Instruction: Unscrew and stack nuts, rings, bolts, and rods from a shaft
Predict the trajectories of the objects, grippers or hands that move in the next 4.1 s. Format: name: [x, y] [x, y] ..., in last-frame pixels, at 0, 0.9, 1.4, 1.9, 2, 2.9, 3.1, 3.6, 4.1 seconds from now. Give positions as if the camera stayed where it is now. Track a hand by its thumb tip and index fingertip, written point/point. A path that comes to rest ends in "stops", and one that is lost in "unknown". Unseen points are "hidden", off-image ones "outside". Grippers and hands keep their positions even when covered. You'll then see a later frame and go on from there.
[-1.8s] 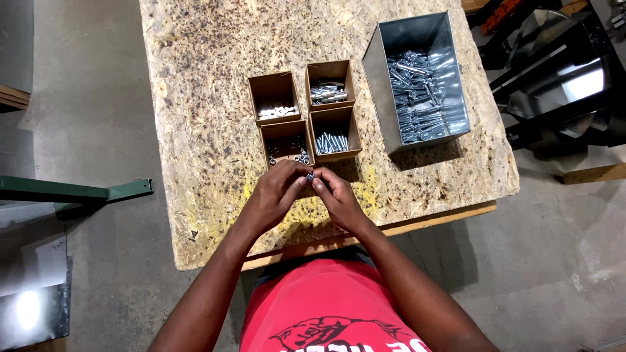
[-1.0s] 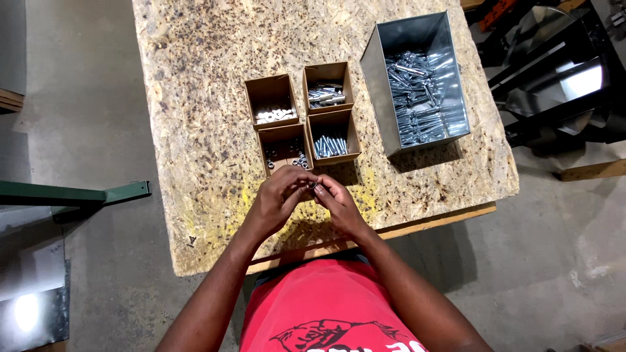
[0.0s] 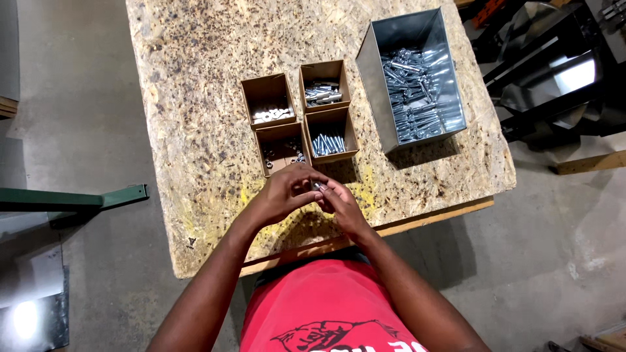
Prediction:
steel bolt: [319, 188] [330, 187] [333, 186] [335, 192] [333, 193] [338, 122] hidden hidden hidden
metal sleeve: hidden hidden [326, 174] [310, 77] hidden hidden hidden hidden hidden
left hand: [322, 197]/[323, 180] [291, 109]/[282, 83] [331, 179]/[333, 172] [319, 79]/[316, 76] [316, 90]/[303, 82] [299, 193]/[299, 180] [290, 188]/[291, 179] [295, 182]/[298, 176] [296, 188]/[299, 183]
right hand: [325, 187]/[311, 178] [331, 180]/[322, 180] [343, 168]/[332, 168] [342, 182]/[327, 181] [338, 185]/[325, 182] [340, 133]/[340, 114] [343, 135]/[342, 118] [361, 155]/[357, 149] [421, 117]/[417, 113]

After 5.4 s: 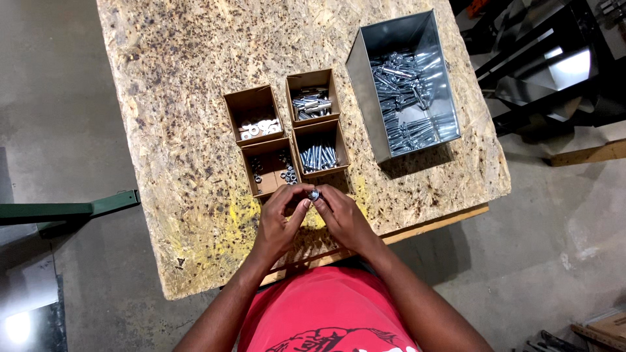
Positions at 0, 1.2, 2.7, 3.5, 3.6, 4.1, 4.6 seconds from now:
steel bolt: [314, 196] [306, 198] [297, 196] [296, 199] [296, 196] [306, 202] [317, 197]
small steel nut: [314, 195] [306, 198] [295, 195] hidden hidden hidden hidden
left hand: [305, 201]/[310, 186] [303, 202]/[310, 199] [291, 203]/[299, 190] [283, 175]/[278, 204] [286, 171]/[270, 190] [310, 211]/[309, 195] [288, 134]/[277, 107]
right hand: [315, 200]/[308, 195] [310, 200]/[306, 199] [299, 195]/[289, 194] [297, 201]/[290, 203] [298, 199]/[291, 201] [307, 201]/[303, 207] [319, 198]/[308, 195]

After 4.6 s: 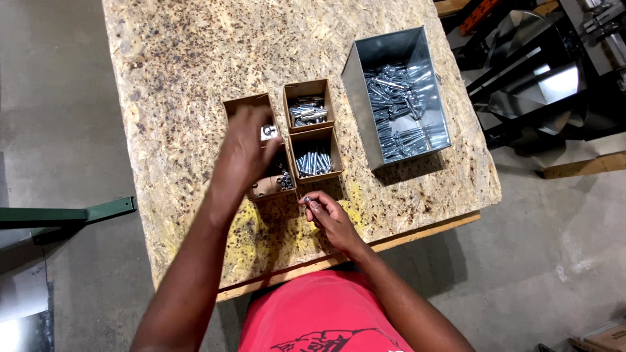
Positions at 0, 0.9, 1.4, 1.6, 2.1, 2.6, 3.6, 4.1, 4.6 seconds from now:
steel bolt: [310, 202] [326, 204] [331, 178] [330, 156] hidden hidden hidden hidden hidden
metal sleeve: [313, 204] [313, 109] hidden hidden hidden hidden hidden hidden hidden
left hand: [281, 141]/[271, 114] [311, 104]/[312, 103] [383, 256]/[381, 239] outside outside [360, 184]/[363, 169] [307, 185]/[312, 174] [325, 202]/[329, 191] [321, 208]/[324, 206]
right hand: [312, 204]/[301, 201] [327, 208]/[320, 202] [327, 189]/[331, 166] [330, 164]/[327, 137] [326, 161]/[328, 144] [380, 135]/[382, 124] [371, 114]/[374, 110] [336, 192]/[325, 198] [326, 202]/[316, 207]

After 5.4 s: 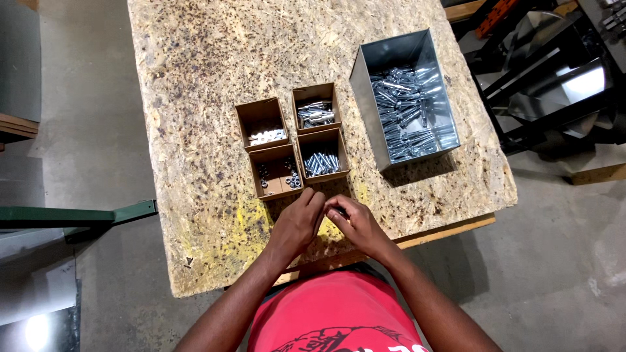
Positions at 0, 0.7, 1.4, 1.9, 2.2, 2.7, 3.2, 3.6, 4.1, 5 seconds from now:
steel bolt: [335, 210] [335, 213] [324, 208] [313, 197] [317, 205] [311, 202] [314, 202] [306, 194] [316, 199] [329, 199]
small steel nut: [327, 206] [325, 209] [317, 202] [310, 197] hidden hidden hidden hidden hidden hidden
left hand: [326, 206]/[322, 210] [324, 201]/[312, 209] [320, 206]/[321, 204] [309, 198]/[313, 191] [308, 194]/[305, 206] [298, 194]/[306, 195] [307, 190]/[302, 198] [299, 179]/[284, 207] [318, 200]/[320, 186] [303, 160]/[303, 150]
right hand: [329, 209]/[324, 210] [323, 214]/[324, 205] [320, 206]/[313, 207] [314, 197]/[308, 199] [308, 204]/[302, 206] [309, 198]/[301, 202] [304, 197]/[299, 199] [309, 194]/[301, 194] [312, 196]/[304, 195] [325, 196]/[315, 191]

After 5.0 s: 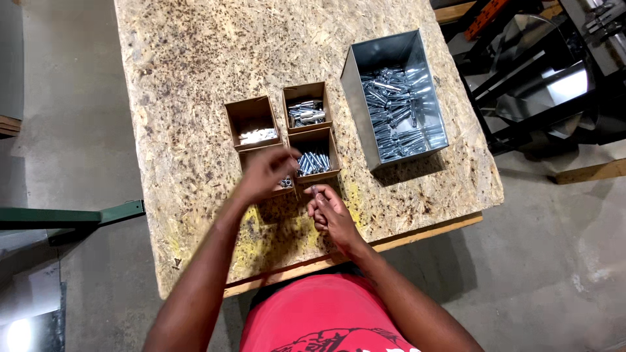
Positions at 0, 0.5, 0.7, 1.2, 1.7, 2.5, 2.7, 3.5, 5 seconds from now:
steel bolt: [319, 198] [331, 197] [328, 203] [336, 184] [309, 151] hidden hidden hidden hidden
metal sleeve: [320, 199] [316, 154] [299, 97] hidden hidden hidden hidden hidden hidden
left hand: [293, 159]/[293, 149] [320, 153]/[322, 148] [306, 101]/[304, 98] [301, 184]/[302, 171] [294, 191]/[297, 180] [294, 191]/[297, 180] [296, 192]/[298, 181] [318, 187]/[319, 178] [312, 200]/[299, 220]
right hand: [315, 196]/[305, 190] [335, 186]/[329, 188] [331, 196]/[325, 195] [329, 190]/[335, 173] [306, 162]/[310, 149] [393, 114]/[396, 102] [387, 110]/[386, 94] [385, 114]/[382, 99] [309, 211]/[309, 201]

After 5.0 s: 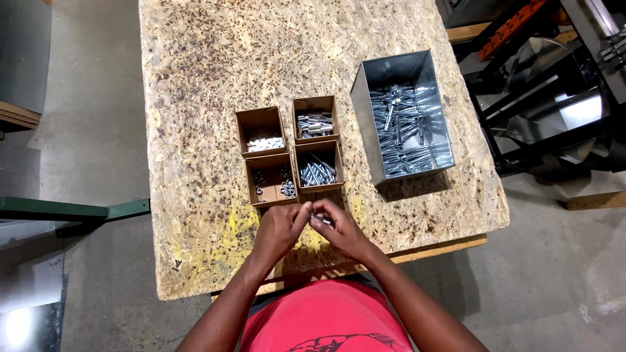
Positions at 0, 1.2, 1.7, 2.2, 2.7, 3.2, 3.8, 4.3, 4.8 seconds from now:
steel bolt: [323, 219] [310, 218] [308, 216] [304, 214] [300, 212] [305, 218] [306, 206] [302, 201] [308, 209]
left hand: [312, 210]/[298, 230] [299, 213]/[301, 215] [295, 216]/[295, 221] [293, 214]/[296, 213] [294, 211]/[297, 212] [295, 203]/[287, 223] [297, 204]/[305, 198] [290, 176]/[280, 183] [310, 214]/[310, 205]
right hand: [308, 221]/[310, 211] [305, 217]/[297, 216] [298, 218]/[294, 218] [299, 212]/[293, 213] [298, 215]/[293, 216] [295, 213]/[282, 215] [310, 207]/[303, 210] [305, 201]/[297, 201] [309, 209]/[308, 216]

